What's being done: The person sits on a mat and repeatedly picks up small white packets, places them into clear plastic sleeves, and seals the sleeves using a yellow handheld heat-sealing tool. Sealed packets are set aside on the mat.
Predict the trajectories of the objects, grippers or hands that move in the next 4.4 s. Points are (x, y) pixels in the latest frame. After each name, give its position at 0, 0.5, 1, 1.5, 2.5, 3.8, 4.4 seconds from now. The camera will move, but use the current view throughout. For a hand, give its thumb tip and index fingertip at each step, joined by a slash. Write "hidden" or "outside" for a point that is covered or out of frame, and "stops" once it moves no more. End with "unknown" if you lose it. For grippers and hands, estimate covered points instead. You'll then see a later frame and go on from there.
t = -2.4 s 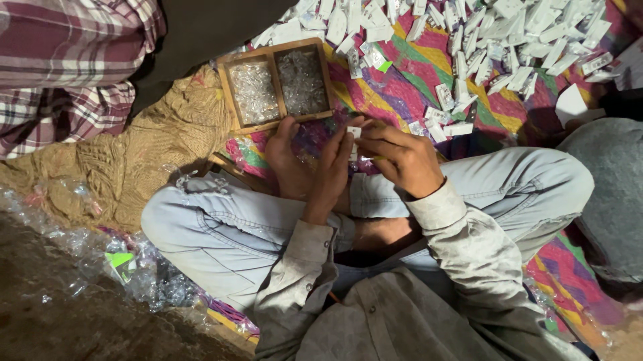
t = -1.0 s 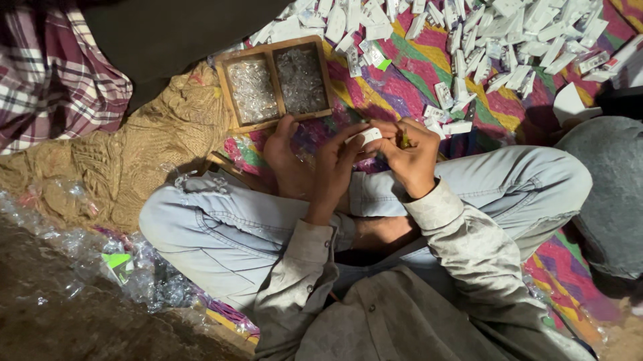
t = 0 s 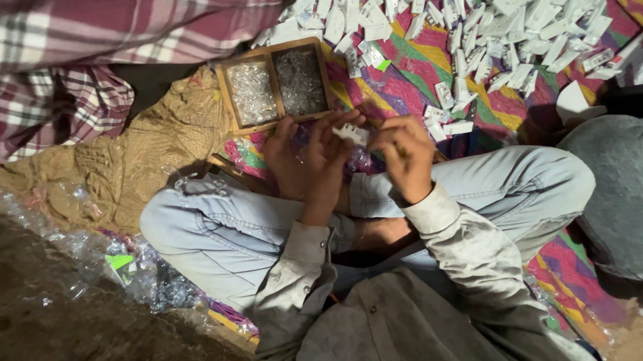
small white plastic piece: (352, 134) (346, 135) (346, 149) (329, 142) (345, 146) (334, 142) (337, 152)
yellow handheld tool: (386, 143) (378, 145) (376, 142) (375, 139) (376, 132) (355, 161) (357, 165)
left hand: (352, 139)/(343, 109) (333, 134)/(343, 109) (331, 137)/(334, 129) (304, 123)/(312, 123) (328, 141)/(290, 129) (319, 132)/(286, 123) (327, 136)/(285, 123)
right hand: (378, 139)/(374, 141) (361, 151)/(367, 137) (361, 152)/(363, 147) (368, 148)/(355, 140) (367, 141)/(367, 124) (348, 158)/(346, 145) (352, 166)/(352, 156)

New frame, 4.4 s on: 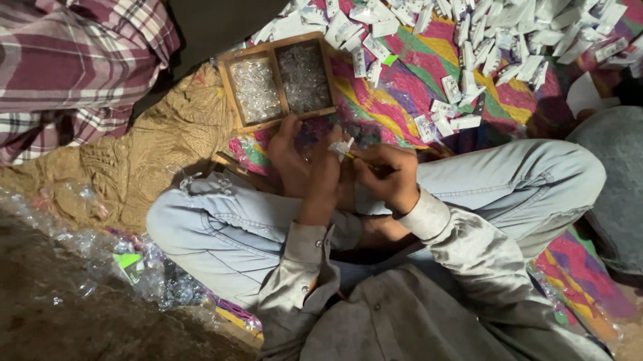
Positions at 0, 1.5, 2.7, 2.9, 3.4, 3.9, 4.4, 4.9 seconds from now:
small white plastic piece: (342, 148) (363, 140) (371, 137) (368, 135) (360, 131) (352, 127) (360, 134) (337, 142)
yellow handheld tool: (363, 161) (382, 175) (466, 119) (439, 101) (387, 64) (413, 105) (395, 131) (481, 107)
clear plastic sleeve: hidden hidden hidden hidden hidden (370, 119) (371, 136) (434, 81)
left hand: (332, 132)/(289, 120) (351, 130)/(357, 140) (361, 123)/(361, 135) (373, 127)/(369, 131) (373, 122)/(370, 137) (361, 120)/(354, 115) (351, 125)/(355, 125) (327, 131)/(291, 123)
right hand: (357, 162)/(357, 152) (373, 149)/(372, 152) (427, 103)/(443, 113) (350, 80)/(337, 58) (358, 71)/(354, 70) (383, 104)/(382, 104) (379, 130)/(380, 132) (443, 81)/(456, 99)

